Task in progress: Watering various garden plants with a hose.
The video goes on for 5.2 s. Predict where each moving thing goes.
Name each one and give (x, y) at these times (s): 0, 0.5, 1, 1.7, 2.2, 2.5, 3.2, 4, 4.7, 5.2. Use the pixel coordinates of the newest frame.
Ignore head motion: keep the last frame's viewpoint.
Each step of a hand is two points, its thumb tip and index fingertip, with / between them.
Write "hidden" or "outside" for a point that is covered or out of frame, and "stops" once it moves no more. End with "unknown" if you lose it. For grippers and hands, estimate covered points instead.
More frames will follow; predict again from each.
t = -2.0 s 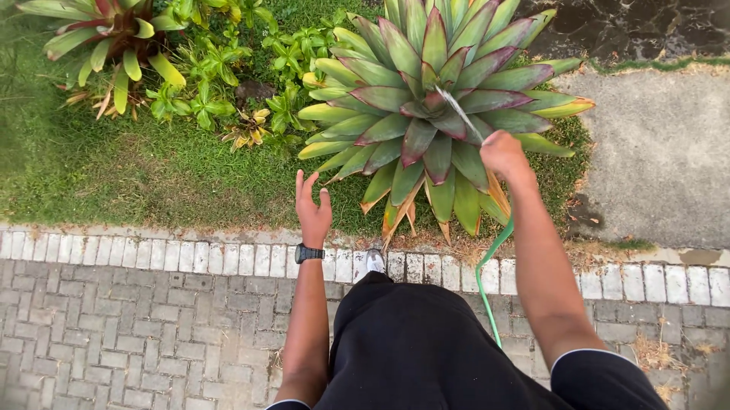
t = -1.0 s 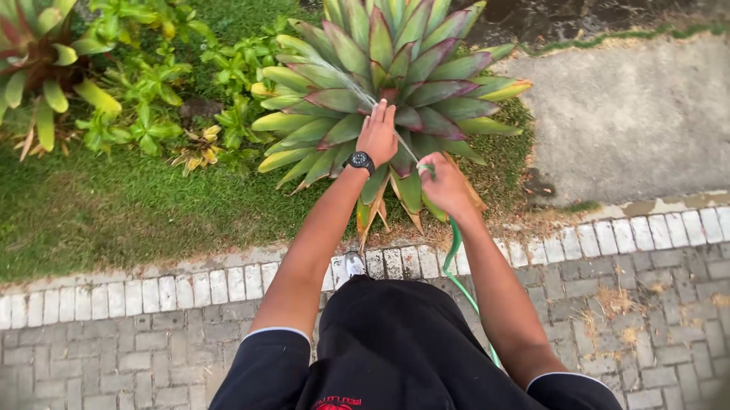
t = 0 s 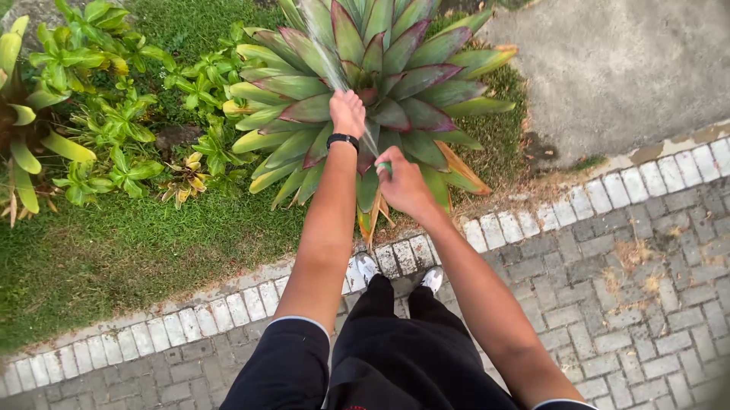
green garden hose: (384, 167) (348, 189) (425, 220) (397, 234) (398, 263) (401, 266) (396, 271) (424, 267) (456, 266) (446, 275)
left hand: (336, 87)/(355, 87) (310, 72)/(329, 70) (303, 126)/(298, 122) (285, 158)/(277, 131) (261, 186)/(246, 164) (253, 209)/(238, 189) (267, 213)/(253, 194) (311, 231)/(296, 211) (345, 262)/(330, 242) (336, 247)/(323, 227)
right hand: (381, 168)/(381, 160) (342, 190)/(341, 182) (405, 155)/(404, 153) (394, 182)/(392, 179) (394, 187)/(394, 183) (386, 191)/(388, 188) (379, 201)/(381, 197) (406, 207)/(404, 202) (431, 210)/(429, 203) (431, 213)/(429, 204)

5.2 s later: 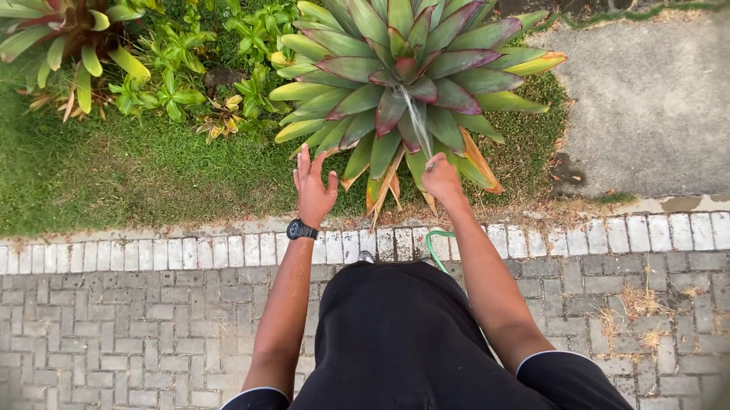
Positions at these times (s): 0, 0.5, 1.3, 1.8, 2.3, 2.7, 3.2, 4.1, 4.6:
green garden hose: (430, 237) (405, 233) (383, 244) (384, 256) (414, 276) (440, 270) (429, 272) (216, 356) (171, 382)
left hand: (331, 174)/(324, 152) (296, 190)/(290, 171) (275, 190)/(270, 170) (277, 190)/(273, 173) (290, 195)/(284, 178) (318, 218)/(313, 201) (297, 276)/(282, 258) outside outside
right hand: (431, 172)/(431, 164) (416, 180)/(417, 176) (405, 187)/(407, 185) (413, 195)/(416, 192) (457, 217)/(459, 210) (471, 223)/(468, 219) (413, 234)/(413, 228) (204, 356)/(206, 350) (103, 353)/(103, 347)

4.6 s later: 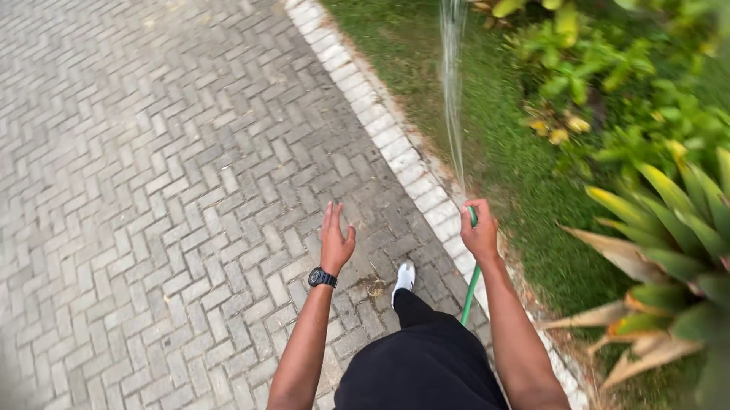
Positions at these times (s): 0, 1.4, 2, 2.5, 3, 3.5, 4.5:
green garden hose: (472, 287) (346, 47) outside outside outside outside outside
left hand: (351, 226)/(340, 204) (269, 7)/outside outside outside outside outside outside
right hand: (463, 208)/(467, 205) outside outside outside outside outside outside

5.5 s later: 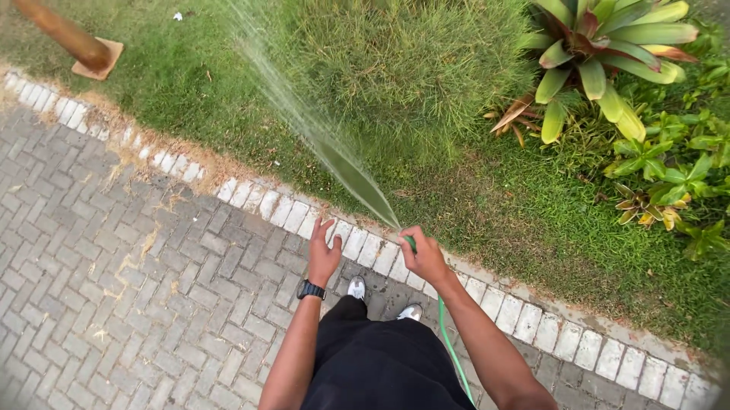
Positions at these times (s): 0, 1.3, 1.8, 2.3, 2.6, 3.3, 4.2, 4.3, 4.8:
green garden hose: (443, 325) (433, 276) (430, 271) (433, 270) (431, 267) (452, 283) (420, 251) (417, 251) (403, 248)
left hand: (337, 236)/(332, 220) (311, 205)/(309, 188) (313, 199)/(311, 185) (309, 197)/(308, 183) (305, 201)/(304, 188) (322, 202)/(322, 189) (307, 187)/(308, 175) (306, 185)/(306, 173) (300, 173)/(300, 162)
right hand: (401, 240)/(404, 236) (438, 165)/(436, 168) (441, 174)/(432, 190) (423, 168)/(421, 185) (413, 171)/(418, 186) (439, 173)/(440, 185) (387, 143)/(391, 160) (382, 144)/(384, 159) (364, 145)/(369, 158)

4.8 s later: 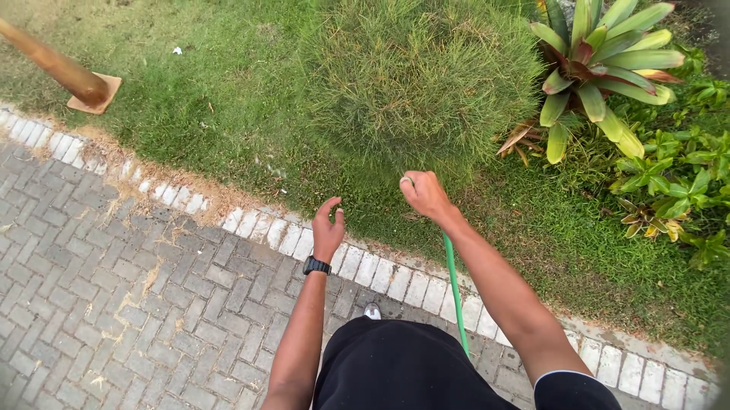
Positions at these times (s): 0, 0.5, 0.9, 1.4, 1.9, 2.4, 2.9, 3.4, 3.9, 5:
green garden hose: (454, 282) (462, 292) (470, 300) (475, 290) (489, 292) (476, 307) (455, 293) (459, 318) (496, 319) (610, 349)
left hand: (339, 209)/(338, 198) (341, 213)/(341, 202) (342, 228)/(340, 216) (335, 239)/(334, 228) (327, 241)/(325, 229) (332, 230)/(331, 219) (322, 220)/(321, 208) (352, 219)/(358, 205) (421, 234)/(432, 223) (640, 228)/(652, 218)
right hand: (407, 180)/(411, 193) (421, 189)/(426, 203) (453, 204)/(455, 218) (470, 201)/(466, 218) (478, 205)/(475, 218) (469, 221)/(468, 239) (469, 199)/(461, 208) (511, 223)/(504, 245) (582, 234)/(566, 251) (693, 287)/(687, 308)

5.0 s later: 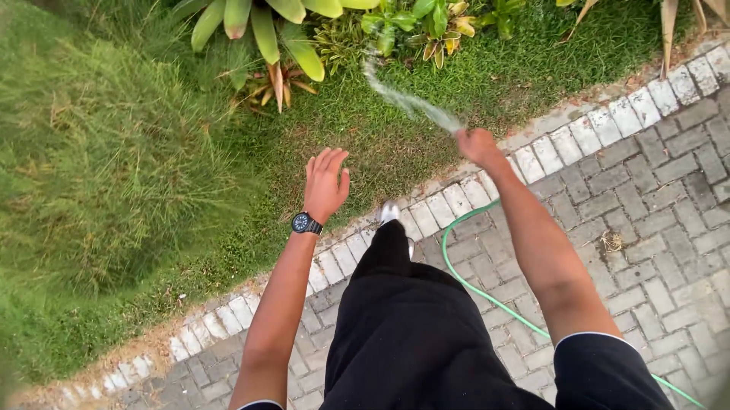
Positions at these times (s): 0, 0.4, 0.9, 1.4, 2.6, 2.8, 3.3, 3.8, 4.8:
green garden hose: (447, 233) (471, 181) (521, 129) (590, 137) outside outside outside outside outside
left hand: (344, 170)/(345, 152) (389, 95)/(389, 76) (442, 24)/(442, 5) outside outside outside outside outside outside
right hand: (459, 129)/(473, 144) (514, 59)/(520, 76) (563, 36)/(570, 57) (645, 28)/(642, 47) outside outside outside outside outside

